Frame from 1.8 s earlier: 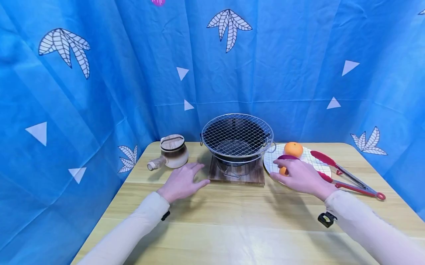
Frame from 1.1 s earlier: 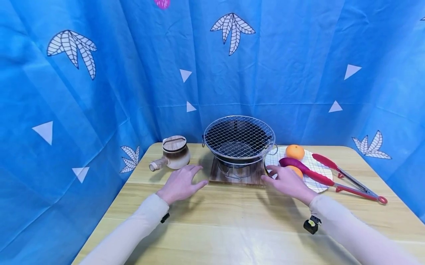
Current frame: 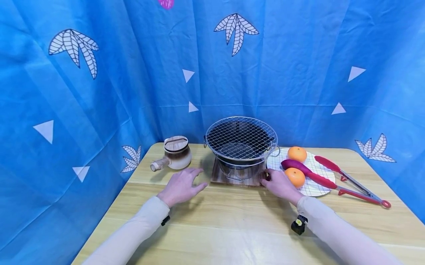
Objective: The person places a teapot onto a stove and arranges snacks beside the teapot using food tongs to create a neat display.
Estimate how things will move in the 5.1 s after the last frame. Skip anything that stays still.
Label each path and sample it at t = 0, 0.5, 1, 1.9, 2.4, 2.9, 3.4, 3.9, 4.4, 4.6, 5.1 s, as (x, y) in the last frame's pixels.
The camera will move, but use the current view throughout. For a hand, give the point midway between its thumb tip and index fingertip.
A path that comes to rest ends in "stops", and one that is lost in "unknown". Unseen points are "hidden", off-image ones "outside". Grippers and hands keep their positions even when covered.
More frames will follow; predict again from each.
left hand: (202, 177) (196, 173) (181, 160) (158, 150) (155, 155) (157, 161) (158, 162) stops

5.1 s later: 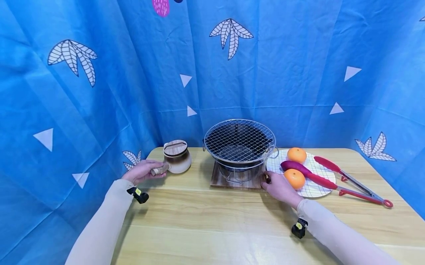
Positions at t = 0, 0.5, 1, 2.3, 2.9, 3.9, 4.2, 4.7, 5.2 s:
brown and cream ceramic teapot: (177, 158) (176, 157) (176, 157) (176, 157) (174, 154) (177, 139) (178, 134) (182, 125) (191, 119)
left hand: (161, 166) (161, 166) (160, 165) (159, 166) (158, 162) (160, 147) (161, 143) (164, 132) (172, 125)

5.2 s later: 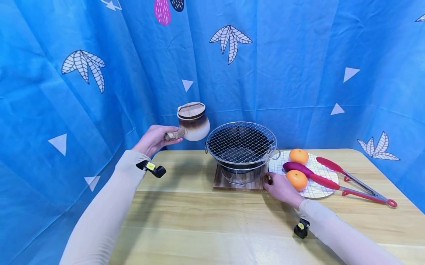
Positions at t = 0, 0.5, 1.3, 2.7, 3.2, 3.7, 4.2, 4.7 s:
brown and cream ceramic teapot: (193, 122) (203, 118) (219, 115) (230, 119) stops
left hand: (175, 128) (185, 124) (202, 120) (213, 122) (213, 122) (213, 119) (203, 120) (195, 130)

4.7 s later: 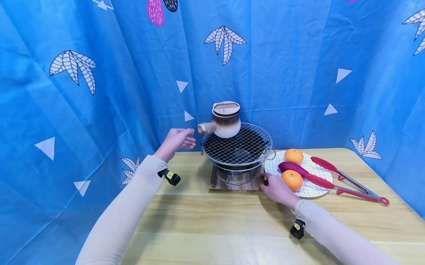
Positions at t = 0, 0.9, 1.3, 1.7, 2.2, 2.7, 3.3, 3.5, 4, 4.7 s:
left hand: (190, 131) (192, 157) (200, 169) (205, 176) (208, 179) (210, 181) stops
right hand: (259, 180) (259, 180) (259, 179) (258, 180) (259, 180) (258, 180) (259, 180) (261, 180) (268, 177) (287, 178)

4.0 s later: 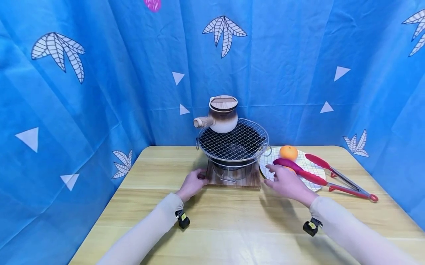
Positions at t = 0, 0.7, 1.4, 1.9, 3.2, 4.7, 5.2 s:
red-tipped food tongs: (337, 180) (337, 180) (337, 180) (337, 180) (336, 179) (337, 170) (333, 163)
right hand: (263, 174) (283, 175) (307, 173) (318, 175) (332, 186) (336, 172) (333, 165)

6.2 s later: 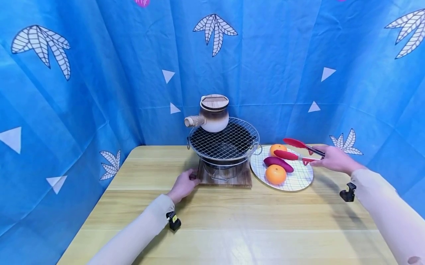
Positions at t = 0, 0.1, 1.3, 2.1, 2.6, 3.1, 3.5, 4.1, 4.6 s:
red-tipped food tongs: (311, 155) (310, 154) (308, 154) (311, 147) (312, 136) (307, 127) (297, 124) (279, 120) (272, 120)
orange mandarin: (278, 151) (278, 151) (278, 151) (280, 144) (281, 132) (275, 124) (265, 122) (248, 120) (243, 121)
right hand: (308, 157) (307, 156) (305, 157) (309, 149) (313, 138) (309, 130) (299, 126) (281, 121) (273, 121)

